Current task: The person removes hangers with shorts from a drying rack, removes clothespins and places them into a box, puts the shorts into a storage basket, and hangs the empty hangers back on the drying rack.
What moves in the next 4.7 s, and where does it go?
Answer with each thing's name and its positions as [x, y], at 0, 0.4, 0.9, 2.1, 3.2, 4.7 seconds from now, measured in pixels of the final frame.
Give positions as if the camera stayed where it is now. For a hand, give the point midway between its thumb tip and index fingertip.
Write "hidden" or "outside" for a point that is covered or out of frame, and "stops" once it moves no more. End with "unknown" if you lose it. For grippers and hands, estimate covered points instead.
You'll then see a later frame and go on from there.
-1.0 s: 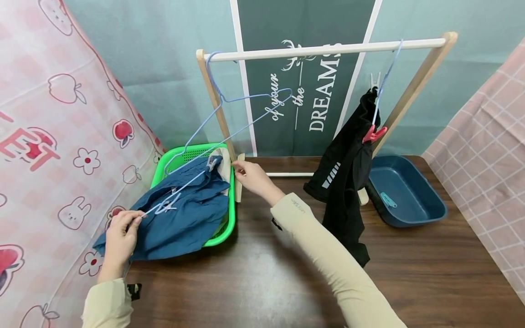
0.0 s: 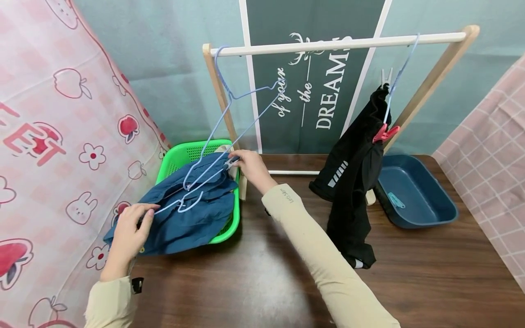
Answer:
blue shorts with white drawstring: [185, 211] [185, 210] [181, 208] [178, 206] [177, 207] [175, 200]
light blue wire hanger: [185, 195] [182, 194] [177, 187] [170, 173] [171, 159] [154, 150]
pale gray clothespin: [232, 162] [232, 161] [236, 159] [249, 154] [414, 102] [393, 198]
yellow clothespin: [141, 249] [134, 241] [124, 228] [119, 208] [115, 199] [116, 186]
left hand: [152, 211] [119, 229] [114, 213] [108, 196] stops
right hand: [233, 160] [234, 158] [239, 155] [261, 153] [427, 105] [412, 205]

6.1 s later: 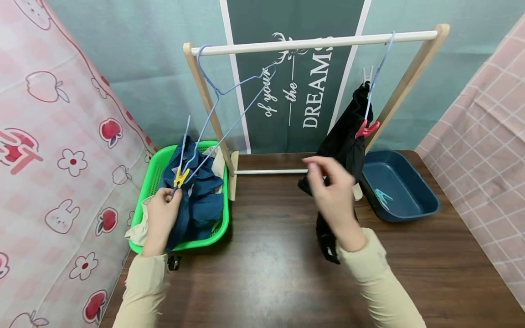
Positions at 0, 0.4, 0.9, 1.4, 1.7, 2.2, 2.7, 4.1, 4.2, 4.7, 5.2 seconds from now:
blue shorts with white drawstring: [194, 193] [194, 194] [193, 205] [192, 208] [191, 207] [192, 203] [191, 198] [193, 190] stops
yellow clothespin: [180, 178] [168, 178] [172, 181] [178, 185] [178, 186] [180, 172] [208, 154] [425, 146] [410, 161] [389, 192] [384, 194]
left hand: [178, 192] [179, 194] [182, 197] [184, 198] [182, 197] [180, 199] [179, 200] [188, 200] stops
right hand: [314, 162] [224, 178] [178, 174] [177, 180] [180, 178] [184, 171] [214, 150] [437, 147] [423, 160] [403, 197] [400, 199]

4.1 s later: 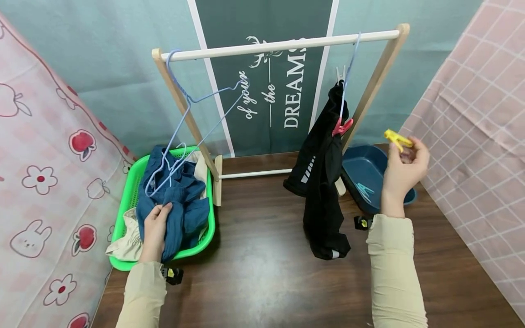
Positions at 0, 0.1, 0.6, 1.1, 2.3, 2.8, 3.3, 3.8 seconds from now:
blue shorts with white drawstring: [175, 199] [174, 199] [175, 200] [175, 199] [162, 206] [154, 211] [147, 214] [142, 213]
light blue wire hanger: [168, 162] [168, 163] [169, 163] [163, 163] [124, 162] [120, 170] [121, 168] [116, 174]
yellow clothespin: [398, 139] [386, 155] [371, 186] [366, 188] stops
left hand: [171, 209] [171, 209] [171, 209] [169, 206] [115, 205] [99, 212] [87, 202] [71, 211]
right hand: [409, 140] [398, 153] [383, 189] [380, 191] [403, 137] [307, 149] [245, 165] [230, 165]

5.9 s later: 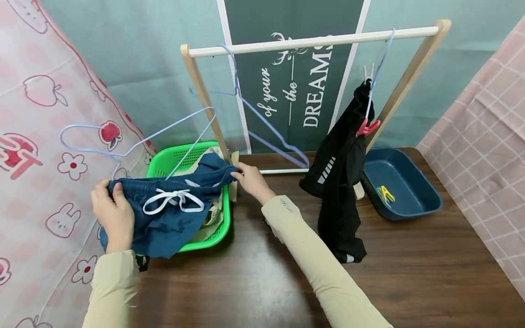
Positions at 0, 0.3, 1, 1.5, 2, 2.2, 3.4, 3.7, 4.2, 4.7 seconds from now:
blue shorts with white drawstring: [168, 210] [167, 209] [167, 211] [175, 208] [180, 206] [180, 205] [180, 208] [178, 209] [179, 209] [166, 209]
light blue wire hanger: [156, 150] [157, 155] [141, 163] [159, 155] [175, 154] [175, 154] [166, 128] [159, 128] [140, 123] [135, 101]
left hand: [114, 181] [113, 185] [109, 194] [138, 178] [161, 175] [162, 172] [149, 151] [143, 153] [137, 150] [133, 140]
right hand: [236, 172] [232, 176] [220, 185] [215, 192] [216, 195] [216, 196] [220, 194] [220, 195] [222, 194] [228, 186]

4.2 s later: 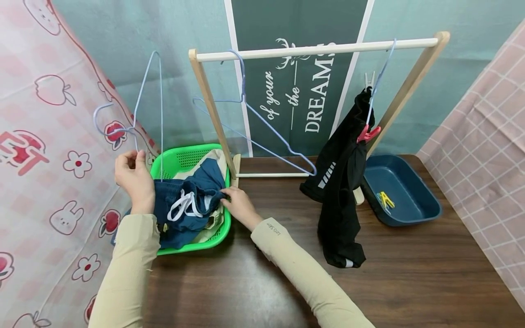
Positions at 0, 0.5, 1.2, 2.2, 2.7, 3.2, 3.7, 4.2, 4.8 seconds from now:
blue shorts with white drawstring: [182, 208] [170, 207] stops
light blue wire hanger: [146, 123] [142, 102] [152, 86] [253, 134] [285, 162] [292, 135] [278, 129] [276, 130] [276, 135]
left hand: [141, 150] [139, 139] [148, 135] [229, 166] [270, 170] [283, 135] [282, 113] [277, 112] [273, 119]
right hand: [223, 196] [230, 188] [281, 149] [412, 82] stops

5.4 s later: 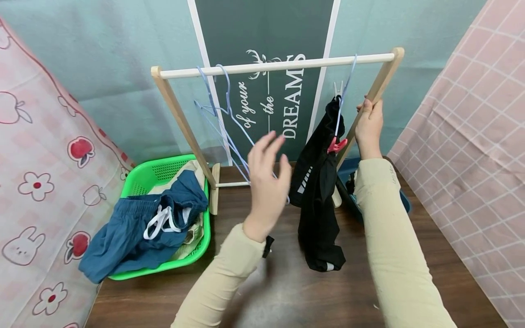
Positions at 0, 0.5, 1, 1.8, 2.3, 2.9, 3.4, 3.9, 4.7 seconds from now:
black shorts: [317, 182] [317, 182] [317, 182] [322, 184] [320, 184] [318, 184] [317, 183] [314, 181] [301, 179]
light blue wire hanger: [341, 102] [341, 102] [341, 102] [340, 104] [338, 103] [339, 104] [337, 105] [333, 104] [316, 106]
left hand: [290, 145] [348, 171] [335, 164] [321, 169] [318, 163] [320, 162] [315, 160] [307, 161] [276, 171]

